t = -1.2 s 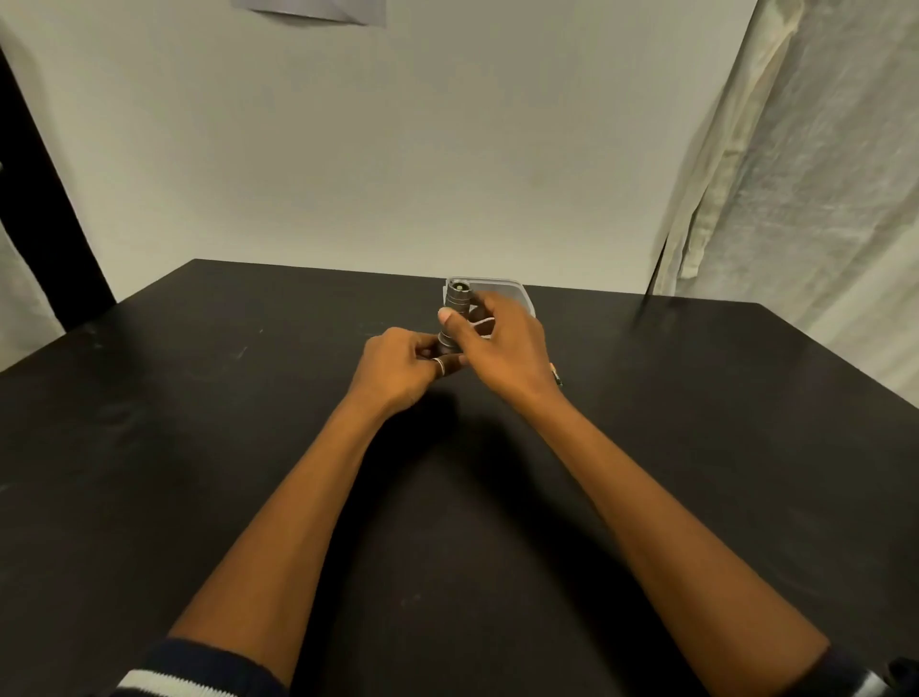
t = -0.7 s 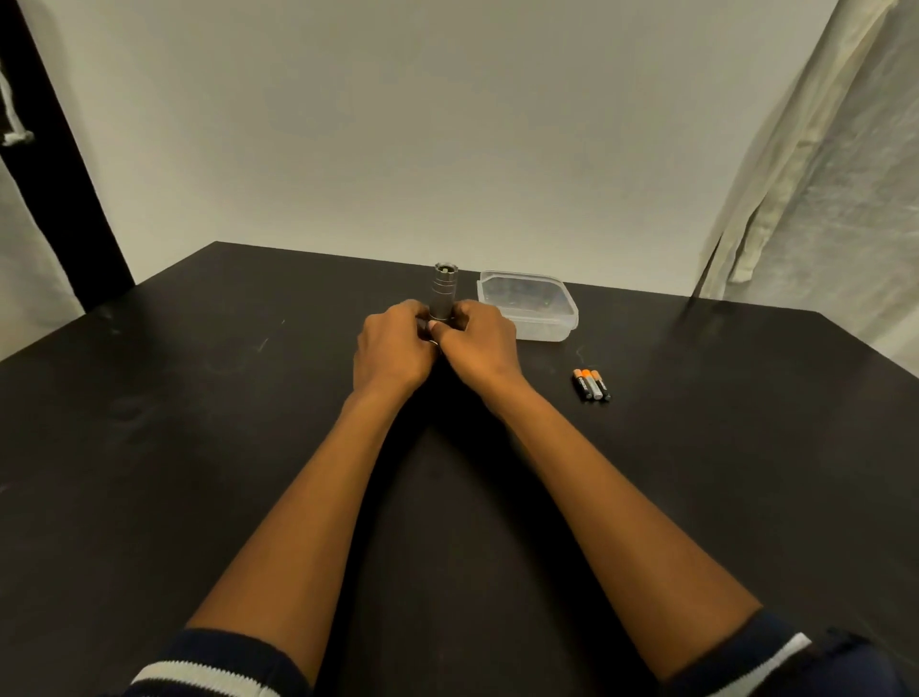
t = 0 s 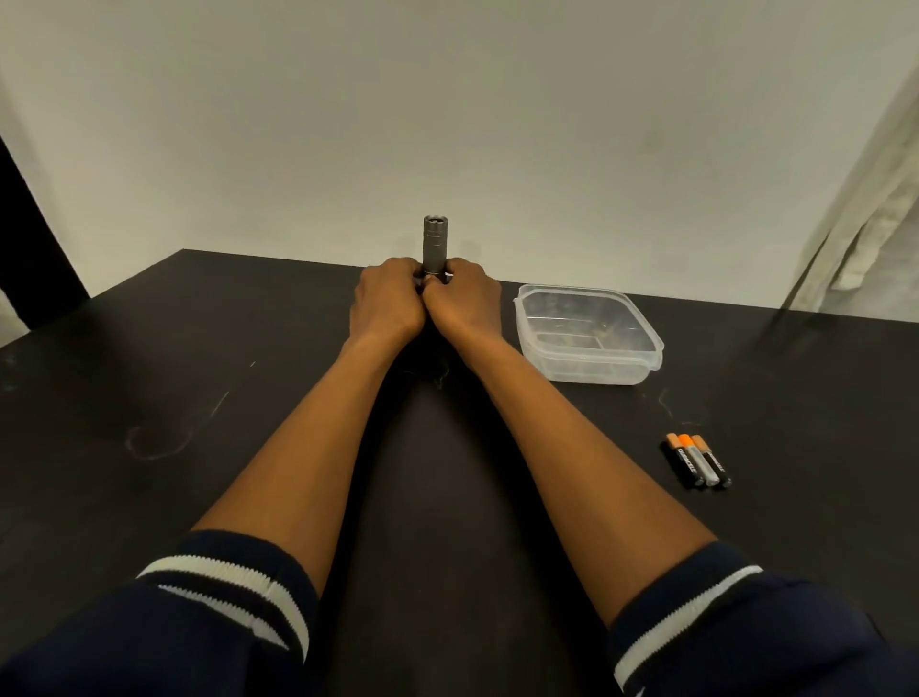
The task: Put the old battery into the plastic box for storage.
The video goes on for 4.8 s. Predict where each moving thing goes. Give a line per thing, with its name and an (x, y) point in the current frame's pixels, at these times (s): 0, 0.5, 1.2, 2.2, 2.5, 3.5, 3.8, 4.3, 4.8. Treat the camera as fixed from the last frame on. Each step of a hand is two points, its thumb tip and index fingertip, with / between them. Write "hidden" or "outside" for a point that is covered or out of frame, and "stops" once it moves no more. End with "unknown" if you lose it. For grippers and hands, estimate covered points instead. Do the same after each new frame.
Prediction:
black and orange battery: (684, 461) (684, 461) hidden (685, 456) (658, 393) (577, 321) (567, 329) (567, 342) (559, 340)
silver and orange battery: (698, 460) (698, 460) hidden (701, 458) (699, 401) (607, 310) (585, 329) (580, 352) (577, 348)
left hand: (414, 285)/(428, 301) (409, 292)/(400, 280) (599, 456)/(611, 394) (710, 489)/(688, 414) (689, 417)/(644, 353) (576, 312)/(576, 301) (567, 315)/(564, 305) (548, 333)/(567, 324) (538, 315)/(560, 304)
right hand: (430, 279)/(427, 279) (430, 286)/(442, 292) (624, 417)/(595, 388) (702, 488)/(669, 411) (689, 418)/(684, 365) (623, 310)/(614, 302) (595, 328)/(585, 319) (596, 343)/(581, 342) (594, 339)/(581, 327)

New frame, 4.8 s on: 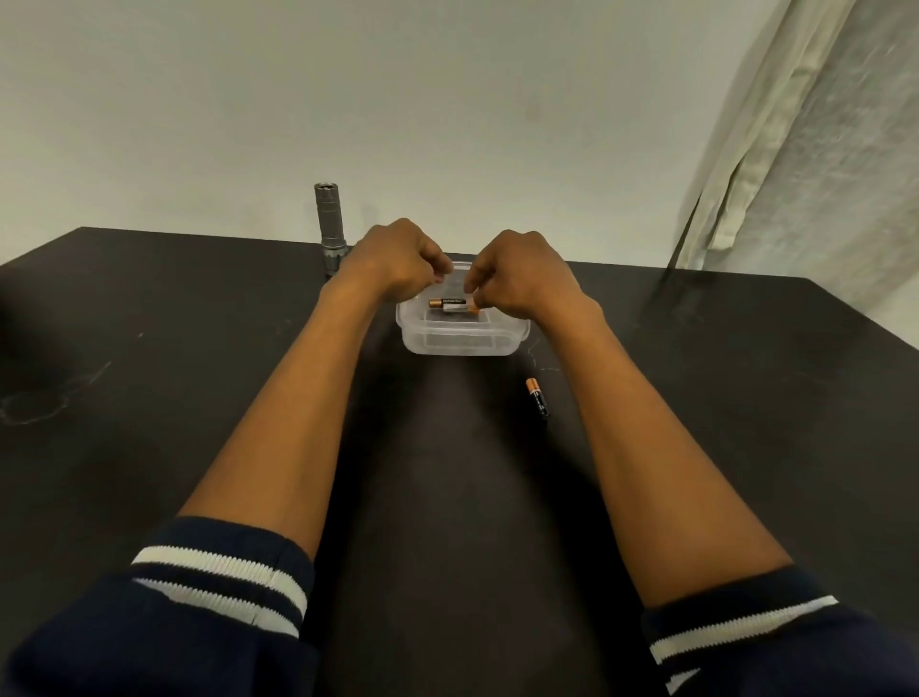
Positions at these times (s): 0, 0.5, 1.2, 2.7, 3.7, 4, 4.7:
black and orange battery: (447, 302) (448, 300) (470, 303) hidden hidden hidden hidden
black and orange battery: (537, 397) (537, 397) (537, 397) hidden (485, 318) (480, 314) (465, 314)
left hand: (425, 279)/(448, 269) (424, 290)/(452, 283) (444, 283)/(439, 256) (463, 356)/(437, 335) (468, 350)/(439, 338) stops
right hand: (478, 299)/(466, 289) (472, 296)/(461, 292) (527, 323)/(528, 319) (497, 324)/(477, 329) (493, 319)/(476, 307) (496, 316)/(475, 295) (476, 311)/(472, 294)

